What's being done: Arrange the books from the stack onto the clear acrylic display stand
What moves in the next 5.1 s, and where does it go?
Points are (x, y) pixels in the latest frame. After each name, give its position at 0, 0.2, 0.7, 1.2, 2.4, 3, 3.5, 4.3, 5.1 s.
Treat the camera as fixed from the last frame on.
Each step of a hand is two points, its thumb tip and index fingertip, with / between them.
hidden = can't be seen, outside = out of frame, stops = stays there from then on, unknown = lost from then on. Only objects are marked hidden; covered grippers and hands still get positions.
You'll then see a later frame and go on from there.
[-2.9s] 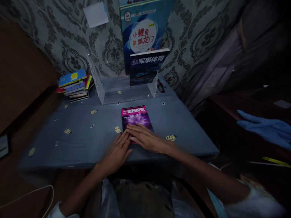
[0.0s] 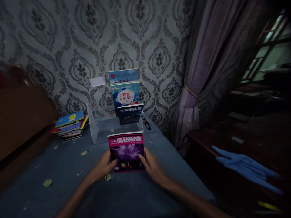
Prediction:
magenta and purple book: (127, 153) (129, 150) (129, 145) (131, 136) (130, 112) stops
left hand: (118, 158)/(119, 151) (117, 155)/(117, 151) (117, 149)/(117, 141) (120, 140)/(121, 138) (120, 116)/(118, 116) (120, 114)/(119, 116) (120, 113)/(119, 115) (120, 115)/(119, 117) (88, 124)/(90, 122)
right hand: (140, 155)/(137, 151) (141, 155)/(139, 147) (141, 149)/(138, 147) (141, 138)/(141, 140) (139, 113)/(138, 109) (140, 112)/(139, 112) (140, 112)/(139, 113) (140, 114)/(139, 115) (133, 142)/(130, 141)

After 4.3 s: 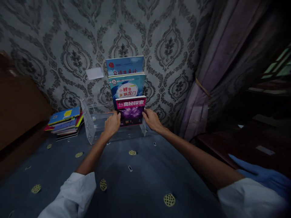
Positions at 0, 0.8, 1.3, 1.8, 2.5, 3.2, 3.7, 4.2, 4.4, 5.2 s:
light blue book with yellow heart: (65, 115) (65, 115) (65, 115) (62, 117) (64, 165) (72, 163) (81, 176) (94, 182) (109, 178) (126, 168)
left hand: (119, 114)/(118, 115) (82, 124)/(85, 121) (80, 116)/(75, 114) (69, 120)/(69, 116) (47, 191)/(59, 173) (62, 157)/(62, 151) (73, 163)/(74, 154) (87, 163)/(87, 154) (100, 162)/(99, 151) (120, 152)/(119, 143)
right hand: (143, 113)/(141, 114) (133, 147)/(130, 144) (127, 157)/(123, 156) (125, 159)/(125, 159) (124, 162)/(124, 160) unknown

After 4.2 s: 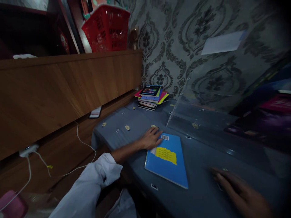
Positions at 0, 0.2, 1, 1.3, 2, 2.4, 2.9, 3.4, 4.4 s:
light blue book with yellow heart: (166, 157) (186, 169) (221, 185) (224, 187) stops
left hand: (164, 139)/(163, 131) (178, 148)/(178, 138) (210, 158)/(211, 149) (193, 143)/(198, 144) (191, 144)/(197, 148) (192, 147)/(202, 150) (193, 148)/(204, 151) (194, 148)/(203, 151) (221, 164)/(229, 161)
right hand: (219, 177)/(212, 171) (218, 175)/(210, 170) (225, 170)/(217, 159) (223, 169)/(217, 158) (223, 169)/(217, 158) (208, 162)/(203, 149) (200, 158)/(200, 146) (227, 170)/(227, 157) (231, 169)/(226, 155)

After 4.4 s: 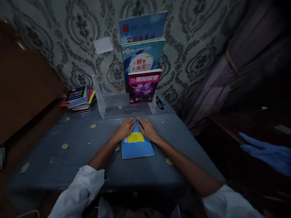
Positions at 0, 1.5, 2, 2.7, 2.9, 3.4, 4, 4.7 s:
left hand: (134, 125)/(137, 120) (138, 131)/(141, 124) (140, 131)/(144, 126) (143, 143)/(150, 140) (145, 148)/(153, 145) (146, 161)/(157, 159) (121, 129)/(124, 124) (120, 128)/(123, 123)
right hand: (138, 125)/(135, 118) (139, 120)/(135, 117) (140, 120)/(136, 117) (140, 122)/(136, 117) (140, 122)/(137, 117) (140, 123)/(137, 118) (139, 125)/(135, 120) (121, 151)/(115, 146)

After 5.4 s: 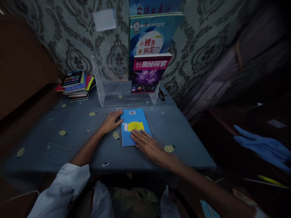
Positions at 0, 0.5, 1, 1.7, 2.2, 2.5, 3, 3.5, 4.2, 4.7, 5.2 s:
left hand: (123, 119)/(124, 113) (123, 119)/(124, 113) (127, 118)/(128, 112) (141, 116)/(144, 110) (141, 122)/(146, 117) (142, 123)/(146, 119) (143, 116)/(145, 111) (143, 124)/(148, 120) (148, 142)/(153, 137) (127, 115)/(129, 111) (122, 137)/(127, 129)
right hand: (136, 144)/(127, 135) (140, 144)/(134, 131) (138, 144)/(134, 131) (141, 146)/(141, 122) (141, 145)/(147, 116) (141, 146)/(145, 118) (141, 145)/(142, 123) (141, 145)/(146, 117) (141, 143)/(144, 119) (141, 144)/(142, 121) (141, 143)/(141, 122)

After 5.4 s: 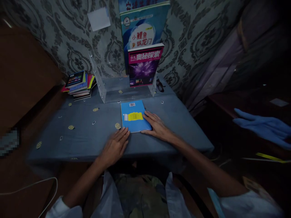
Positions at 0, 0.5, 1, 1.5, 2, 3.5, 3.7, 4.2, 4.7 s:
left hand: (127, 141)/(132, 132) (129, 144)/(132, 136) (125, 115)/(124, 110) (127, 111)/(125, 109) (124, 117)/(129, 115) (138, 107)/(144, 103) (138, 107)/(144, 104) (140, 116)/(148, 113) (146, 135)/(156, 133)
right hand: (141, 131)/(140, 115) (145, 141)/(138, 131) (144, 123)/(141, 116) (144, 115)/(143, 108) (151, 115)/(143, 112) (143, 116)/(138, 111) (145, 114)/(139, 111) (150, 107)/(146, 103) (147, 109)/(142, 106)

